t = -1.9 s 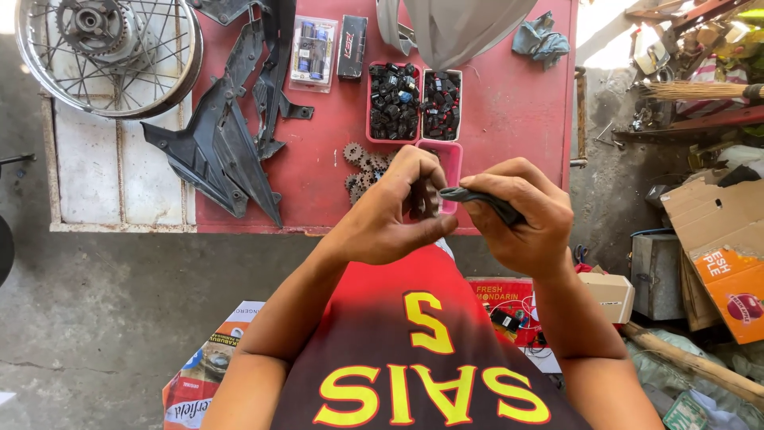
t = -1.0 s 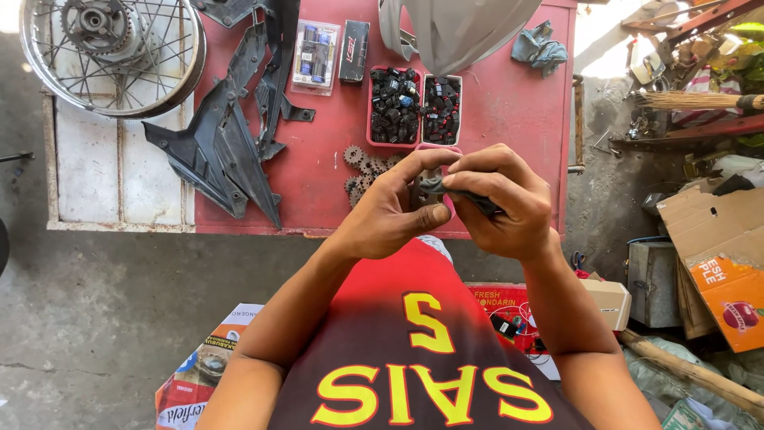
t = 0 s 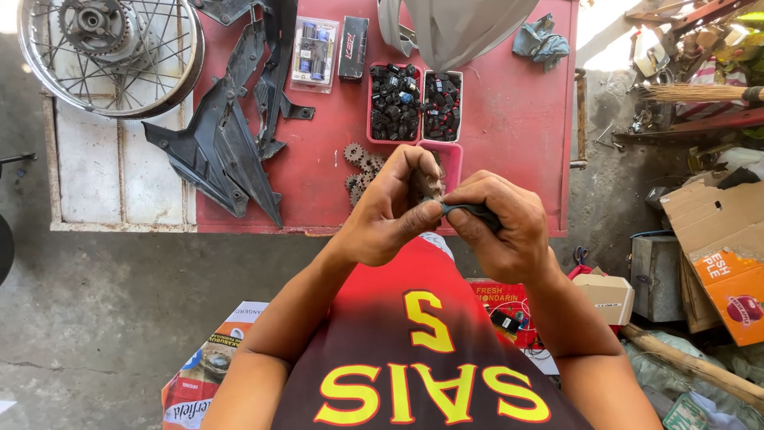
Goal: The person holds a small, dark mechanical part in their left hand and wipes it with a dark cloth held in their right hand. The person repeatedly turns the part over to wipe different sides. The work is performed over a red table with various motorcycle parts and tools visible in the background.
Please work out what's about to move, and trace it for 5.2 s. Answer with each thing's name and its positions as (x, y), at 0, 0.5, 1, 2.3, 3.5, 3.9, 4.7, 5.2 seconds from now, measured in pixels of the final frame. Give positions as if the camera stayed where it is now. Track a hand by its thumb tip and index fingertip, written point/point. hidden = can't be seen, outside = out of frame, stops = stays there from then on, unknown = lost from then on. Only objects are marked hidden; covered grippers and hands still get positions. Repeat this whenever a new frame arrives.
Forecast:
dark grey wiping cloth: (475, 214) (471, 252) (482, 201) (465, 208) (458, 225) (479, 251) (463, 186) (551, 241)
small metal sprocket: (425, 188) (424, 199) (424, 204) (417, 195) (423, 209) (428, 212) (447, 198) (506, 217)
left hand: (440, 208)/(440, 175) (454, 223)/(436, 194) (456, 247)/(445, 188) (439, 205)/(439, 182) (451, 225)/(450, 209) (465, 248)/(452, 218) (448, 190)/(464, 160) (526, 217)/(535, 202)
right hand: (451, 209)/(445, 204) (453, 214)/(454, 234) (460, 198)/(466, 184) (443, 208)/(442, 194) (462, 214)/(450, 232) (473, 208)/(470, 231) (479, 186)/(471, 177) (534, 227)/(531, 216)

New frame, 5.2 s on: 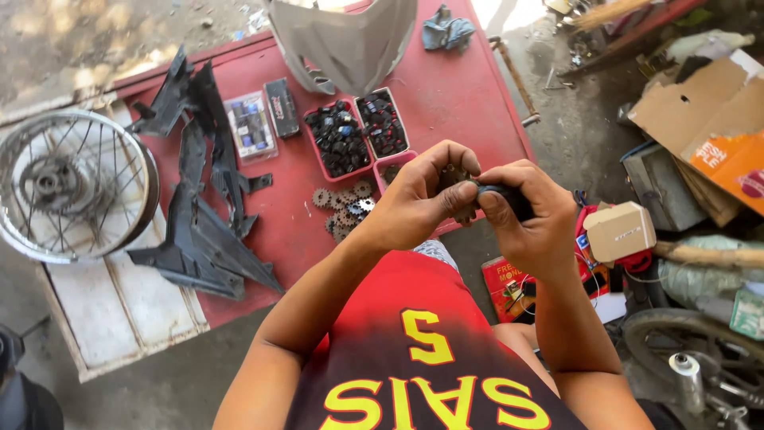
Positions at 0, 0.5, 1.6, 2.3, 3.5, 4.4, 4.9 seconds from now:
dark grey wiping cloth: (504, 198) (515, 265) (519, 244) (411, 172) (424, 186) (440, 225) (453, 176)
small metal sprocket: (457, 191) (492, 233) (475, 233) (400, 182) (398, 176) (391, 179) (399, 180)
left hand: (473, 185)/(479, 168) (513, 253)/(514, 237) (485, 228)/(483, 195) (386, 155)/(396, 142) (396, 171)/(398, 140) (424, 198)/(404, 164) (425, 204)/(412, 158)
right hand: (482, 191)/(479, 182) (525, 237)/(503, 254) (511, 240)/(509, 228) (420, 164)/(412, 152) (428, 177)/(422, 170) (423, 186)/(421, 196) (445, 164)/(447, 148)

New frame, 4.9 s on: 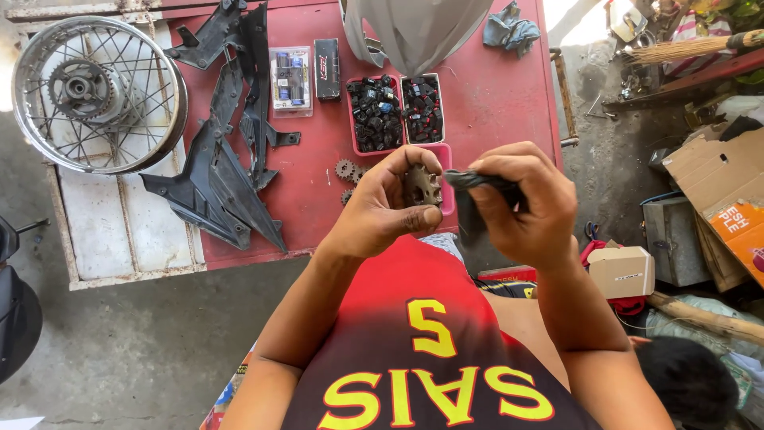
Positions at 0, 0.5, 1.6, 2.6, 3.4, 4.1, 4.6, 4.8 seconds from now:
dark grey wiping cloth: (477, 197) (467, 182) (474, 247) (453, 241) (458, 225) (406, 228) (357, 233) (356, 220)
small metal sprocket: (421, 189) (421, 187) (418, 201) (419, 197) (415, 200) (399, 189) (363, 220) (364, 211)
left hand: (443, 219)/(439, 169) (435, 198)/(435, 168) (448, 241)/(433, 205) (450, 212)/(436, 198) (437, 236)/(431, 202) (374, 217)/(359, 201) (337, 228)/(331, 223) (335, 216)/(326, 210)
right hand: (472, 184)/(477, 168) (443, 188)/(437, 191) (477, 208)/(461, 220) (449, 203)/(444, 214) (438, 215)/(435, 202) (388, 213)/(376, 205) (337, 226)/(337, 221) (343, 205)/(344, 202)

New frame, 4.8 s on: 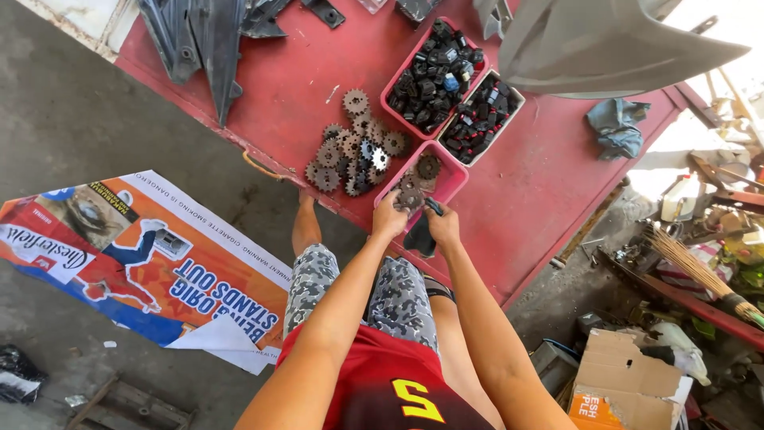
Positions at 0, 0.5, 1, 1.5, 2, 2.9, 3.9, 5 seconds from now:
dark grey wiping cloth: (421, 232) (416, 189) (430, 169) (520, 209) outside outside outside outside
small metal sprocket: (408, 199) (449, 209) stops
small metal sprocket: (327, 179) (375, 169) (387, 150) hidden hidden (506, 376) outside outside
left hand: (408, 209)/(401, 191) (387, 170)/(378, 158) (394, 142)/(386, 141) (444, 178)/(510, 156) outside/(719, 426) (542, 390)/(537, 371) outside outside
right hand: (425, 208)/(426, 204) (414, 174)/(415, 169) (433, 158)/(436, 148) (458, 255)/(466, 210) outside outside outside outside

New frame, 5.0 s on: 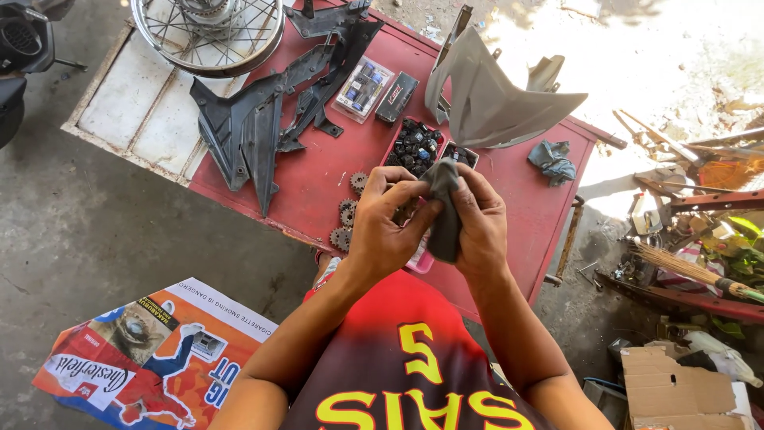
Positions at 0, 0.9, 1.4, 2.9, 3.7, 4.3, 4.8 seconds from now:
dark grey wiping cloth: (443, 209) (431, 218) (437, 196) (448, 214) (438, 224) (454, 227) (440, 215)
small metal sprocket: (406, 208) (383, 213) (396, 207) (400, 203) (403, 204) (409, 207) (412, 213)
left hand: (442, 205)/(435, 192) (421, 222)/(413, 215) (431, 217)/(427, 208) (433, 205)/(428, 208) (435, 201)/(437, 198) (443, 213)/(443, 205) (450, 217)/(445, 214)
right hand: (464, 181)/(457, 166) (426, 216)/(428, 188) (404, 235)/(428, 161) (473, 200)/(470, 197) (469, 195)/(470, 194) (468, 201)/(463, 197) (430, 221)/(434, 171)

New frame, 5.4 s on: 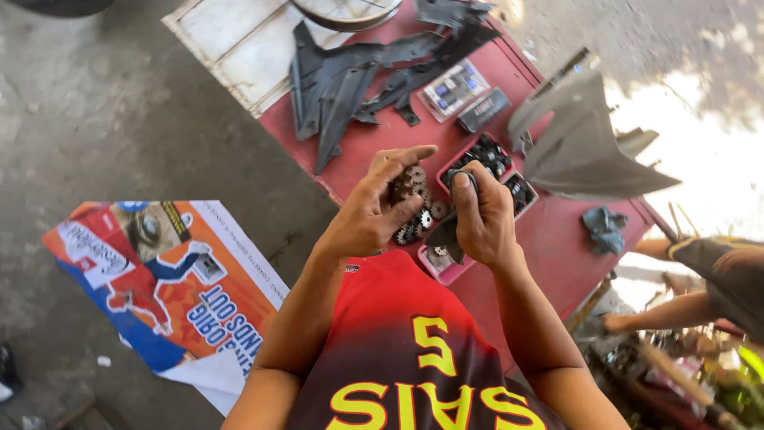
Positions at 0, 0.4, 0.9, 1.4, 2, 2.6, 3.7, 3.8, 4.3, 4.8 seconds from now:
dark grey wiping cloth: (452, 215) (454, 217) (440, 228) (406, 221) (414, 257) (502, 259) (455, 263) (454, 274) (530, 269) (547, 208)
small metal sprocket: (403, 186) (400, 224) (393, 240) (369, 200) (385, 203) (465, 226) (489, 201) (489, 203) (525, 199) (527, 204)
left hand: (428, 199)/(433, 146) (432, 229)/(426, 202) (426, 237)/(423, 227) (401, 233)/(390, 165) (403, 228)/(420, 193) (481, 234)/(494, 202) (489, 221)/(501, 208) (489, 230)/(500, 213) (531, 215)/(542, 190) (532, 225)/(550, 195)
right hand: (463, 175)/(450, 194) (443, 225)/(444, 193) (437, 227)/(431, 216) (387, 213)/(390, 202) (407, 224)/(418, 220) (490, 242)/(488, 238) (489, 232)/(469, 238) (486, 234)/(470, 245) (568, 239)/(544, 241) (566, 213)/(560, 208)

